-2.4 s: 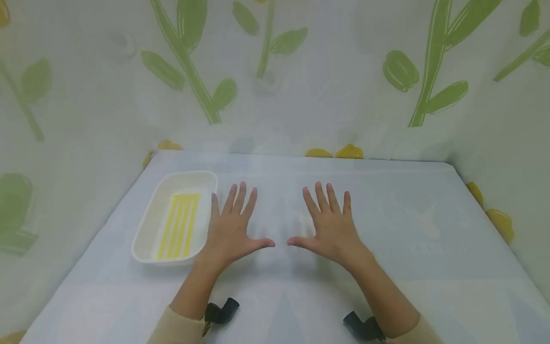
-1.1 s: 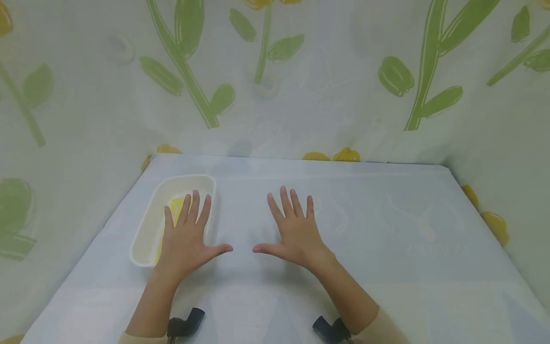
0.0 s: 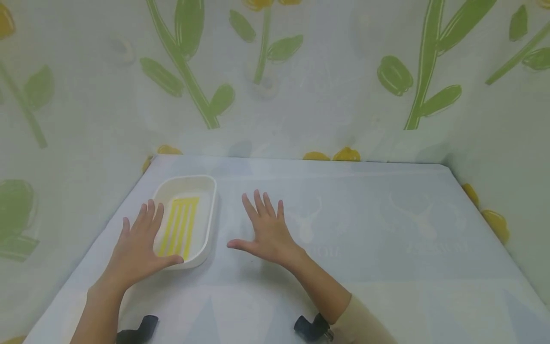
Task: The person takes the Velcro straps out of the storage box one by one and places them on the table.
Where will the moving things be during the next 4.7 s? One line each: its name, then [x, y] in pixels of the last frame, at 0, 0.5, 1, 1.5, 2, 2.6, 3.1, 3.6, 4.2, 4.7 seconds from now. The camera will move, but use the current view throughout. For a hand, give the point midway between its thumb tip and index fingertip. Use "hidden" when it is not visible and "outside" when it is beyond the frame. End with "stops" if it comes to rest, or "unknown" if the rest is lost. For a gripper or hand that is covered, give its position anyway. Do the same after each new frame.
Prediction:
white plastic storage box: [177, 222] [177, 222] [177, 222] [178, 223] [178, 223] [186, 221] [195, 221] [205, 221] [218, 221] [227, 221]
left hand: [169, 233] [157, 234] [147, 233] [141, 238] [145, 238] [153, 237] [163, 238] [176, 237] [191, 235] [201, 235]
right hand: [234, 220] [226, 215] [214, 222] [205, 224] [200, 228] [208, 226] [217, 227] [229, 227] [243, 227] [252, 227]

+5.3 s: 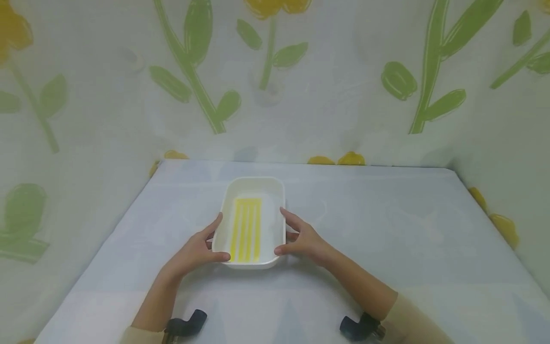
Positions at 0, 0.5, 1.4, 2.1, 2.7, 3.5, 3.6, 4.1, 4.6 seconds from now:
white plastic storage box: [251, 223] [261, 223] [289, 223] [308, 227] [319, 228] stops
left hand: [225, 236] [235, 235] [262, 236] [281, 239] [292, 240] stops
right hand: [275, 229] [286, 231] [316, 232] [338, 235] [349, 233] [351, 210] [347, 205] [318, 191] [305, 190]

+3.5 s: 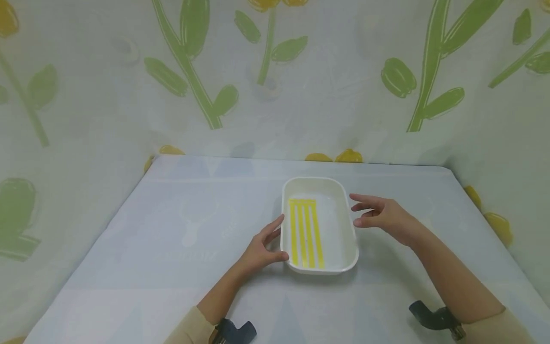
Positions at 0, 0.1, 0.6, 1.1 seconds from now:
right hand: [349, 208] [345, 203] [316, 189] [303, 187]

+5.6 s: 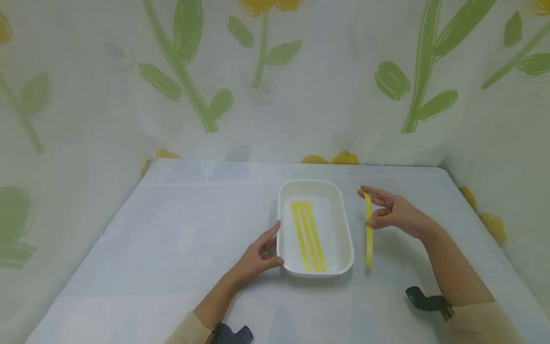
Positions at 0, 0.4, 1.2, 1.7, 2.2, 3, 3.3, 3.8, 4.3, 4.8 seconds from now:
yellow Velcro strap: [370, 230] [363, 239] stops
right hand: [363, 206] [356, 215] [352, 218] [354, 222] [355, 216] [341, 202] [328, 192] [301, 188] [293, 199] [292, 208]

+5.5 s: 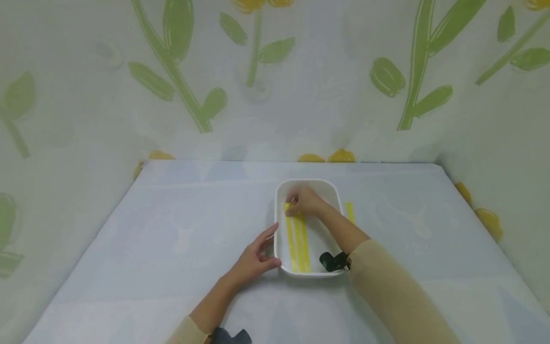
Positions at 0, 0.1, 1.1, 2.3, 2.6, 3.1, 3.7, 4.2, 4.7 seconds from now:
yellow Velcro strap: [290, 237] [291, 237] [300, 220] [294, 197] [301, 193] [322, 187] [362, 188] [381, 205] [378, 230]
right hand: [286, 210] [285, 209] [280, 189] [287, 183] [293, 179] [315, 172] [358, 174] [378, 191] [373, 215]

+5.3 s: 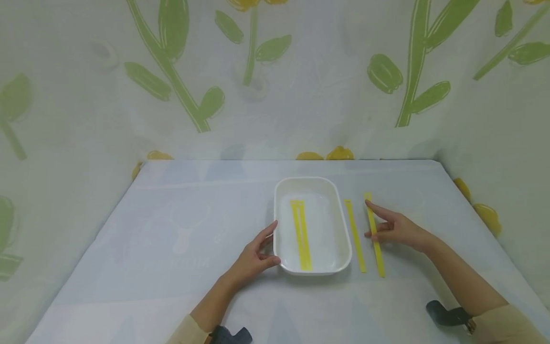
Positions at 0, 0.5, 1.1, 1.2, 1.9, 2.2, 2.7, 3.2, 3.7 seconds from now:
right hand: [368, 220] [364, 221] [362, 223] [362, 223] [360, 225] [361, 224] [358, 212] [350, 205] [340, 200]

